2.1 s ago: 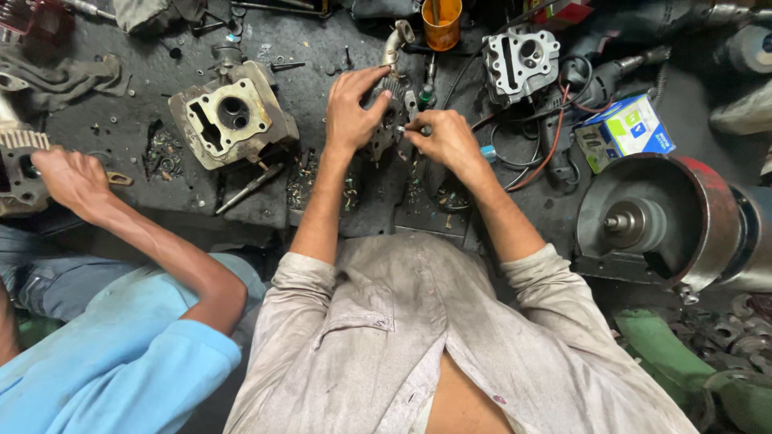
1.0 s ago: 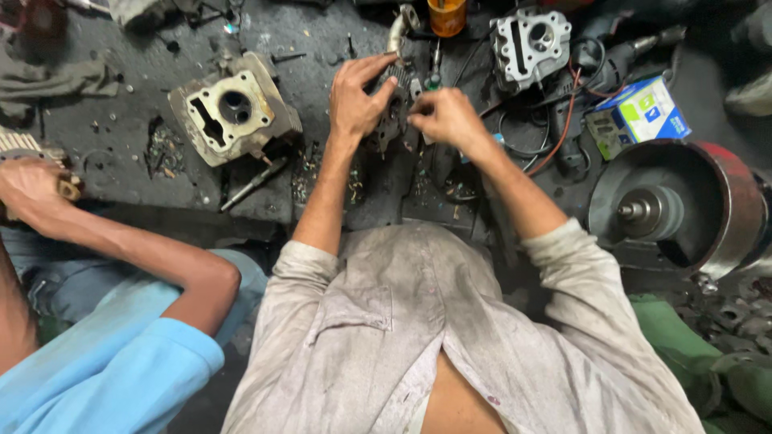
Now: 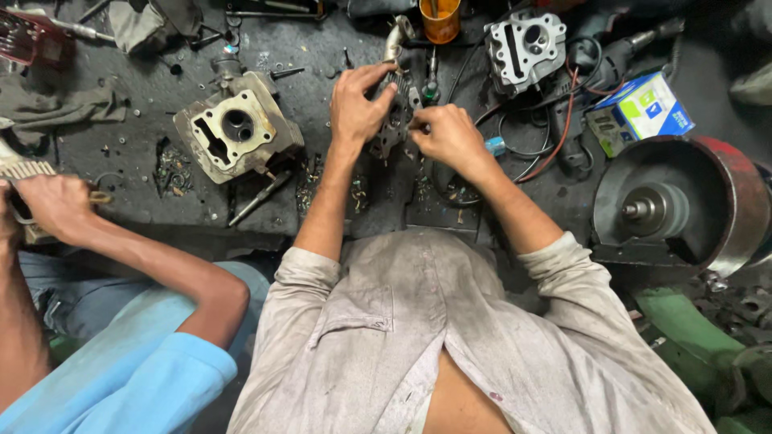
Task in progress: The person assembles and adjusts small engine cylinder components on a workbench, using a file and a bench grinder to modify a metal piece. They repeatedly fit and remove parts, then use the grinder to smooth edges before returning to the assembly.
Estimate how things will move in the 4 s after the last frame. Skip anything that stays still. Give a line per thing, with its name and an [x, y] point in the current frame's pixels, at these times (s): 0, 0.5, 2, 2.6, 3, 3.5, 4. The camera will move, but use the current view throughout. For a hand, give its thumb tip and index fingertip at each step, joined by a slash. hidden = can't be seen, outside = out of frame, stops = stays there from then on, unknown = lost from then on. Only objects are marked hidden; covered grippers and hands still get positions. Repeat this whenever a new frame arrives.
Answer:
small thin metal scraper blade: [413, 129] [410, 127] [409, 129] [429, 103] [420, 120] stops
right hand: [414, 130]/[413, 124] [411, 128]/[412, 120] [417, 134]/[424, 123] [426, 115]/[431, 108] [423, 122]/[428, 115] [421, 121]/[426, 113] [422, 116]/[428, 107]

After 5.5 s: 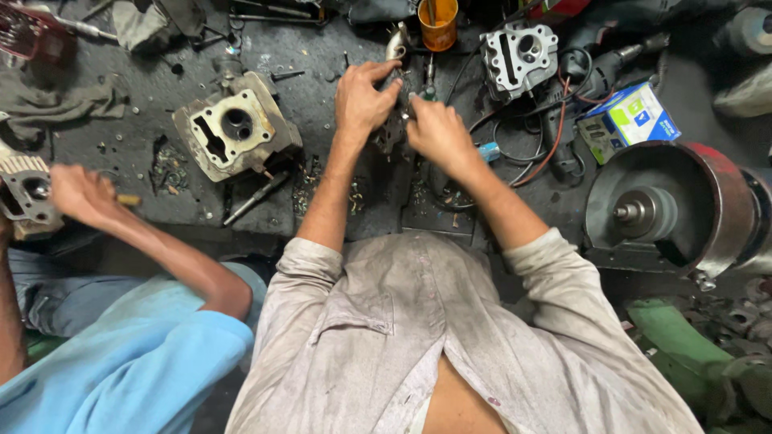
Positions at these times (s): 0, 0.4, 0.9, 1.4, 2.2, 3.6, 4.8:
small finned cylinder head with intake pipe: [390, 108] [387, 109] [384, 114] [387, 110] [385, 114] [382, 158] [393, 162]
small thin metal scraper blade: [408, 117] [406, 118] [404, 120] [409, 116] [399, 148] [408, 146] [407, 163]
left hand: [399, 80]/[397, 61] [399, 80]/[396, 60] [389, 93]/[388, 70] [396, 85]/[395, 65] [391, 89]/[390, 67] [310, 156]/[320, 152] [325, 164]/[328, 161]
right hand: [412, 120]/[414, 106] [409, 116]/[413, 103] [408, 122]/[414, 111] [412, 118]/[418, 110] [406, 140]/[413, 135] [409, 159]/[414, 152] [419, 161]/[418, 152]

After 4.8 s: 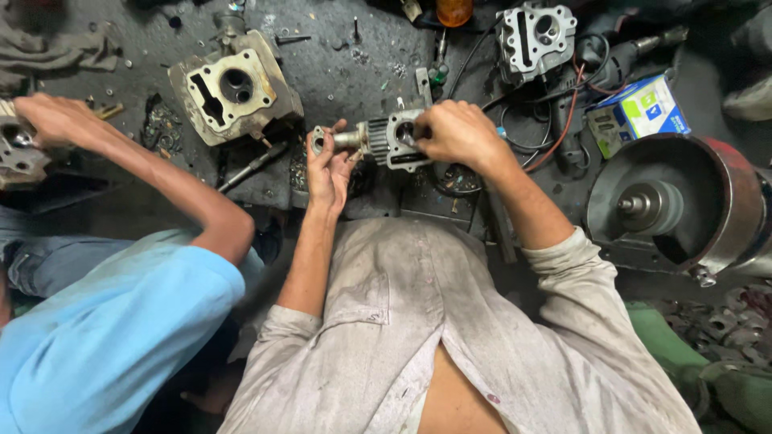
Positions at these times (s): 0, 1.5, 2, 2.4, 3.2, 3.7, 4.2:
small finned cylinder head with intake pipe: [396, 139] [371, 70] stops
small thin metal scraper blade: [410, 140] [397, 94] [395, 98] [406, 98] [397, 93] [397, 92] [393, 103]
left hand: [325, 134]/[328, 132] [378, 104]/[348, 58] stops
right hand: [424, 138]/[422, 129] [400, 103]/[406, 96] [398, 104]/[404, 100] [412, 93]/[417, 89] [403, 97]/[408, 94] [401, 99]/[407, 94] [399, 102]/[405, 97]

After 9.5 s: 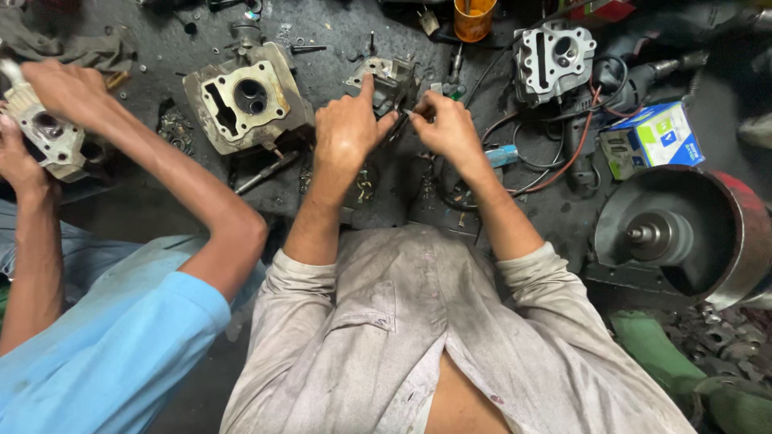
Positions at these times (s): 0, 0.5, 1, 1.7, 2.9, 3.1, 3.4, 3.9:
small thin metal scraper blade: [409, 112] [422, 81] [416, 79] hidden [415, 79] [411, 87] [407, 77] [409, 97]
left hand: [395, 116]/[364, 72] [401, 100]/[366, 69] [400, 81]/[367, 65] [402, 75]/[371, 56] [404, 74]/[378, 56] [404, 81]/[375, 61] [400, 82]/[370, 62] [398, 93]/[368, 80]
right hand: [413, 117]/[419, 111] [430, 85]/[438, 80] [427, 84]/[427, 73] [427, 83]/[428, 72] [424, 87]/[427, 74] [418, 87]/[423, 76] [421, 80]/[424, 68] [409, 101]/[415, 102]

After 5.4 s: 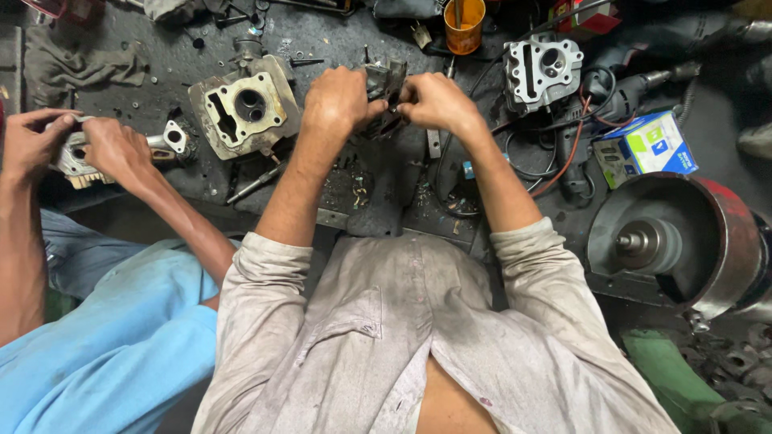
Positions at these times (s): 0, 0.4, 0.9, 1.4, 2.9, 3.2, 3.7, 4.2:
small finned cylinder head with intake pipe: [380, 94] [379, 91] [380, 97] [379, 101] [389, 139] [390, 141] [401, 128] [399, 124]
small thin metal scraper blade: [396, 108] [395, 107] [396, 121] [401, 125] [424, 163] [420, 156] [421, 137] [419, 136]
left hand: [384, 110]/[355, 90] [383, 105]/[355, 89] [383, 114]/[356, 90] [385, 125]/[358, 84] [406, 75]/[394, 49] [403, 102]/[397, 62] [415, 88]/[410, 57] [417, 86]/[418, 55]
right hand: [400, 111]/[406, 105] [402, 111]/[405, 102] [399, 120]/[404, 118] [404, 127]/[406, 126] [420, 178]/[425, 163] [421, 169]/[424, 154] [424, 147]/[426, 140] [424, 143]/[424, 128]

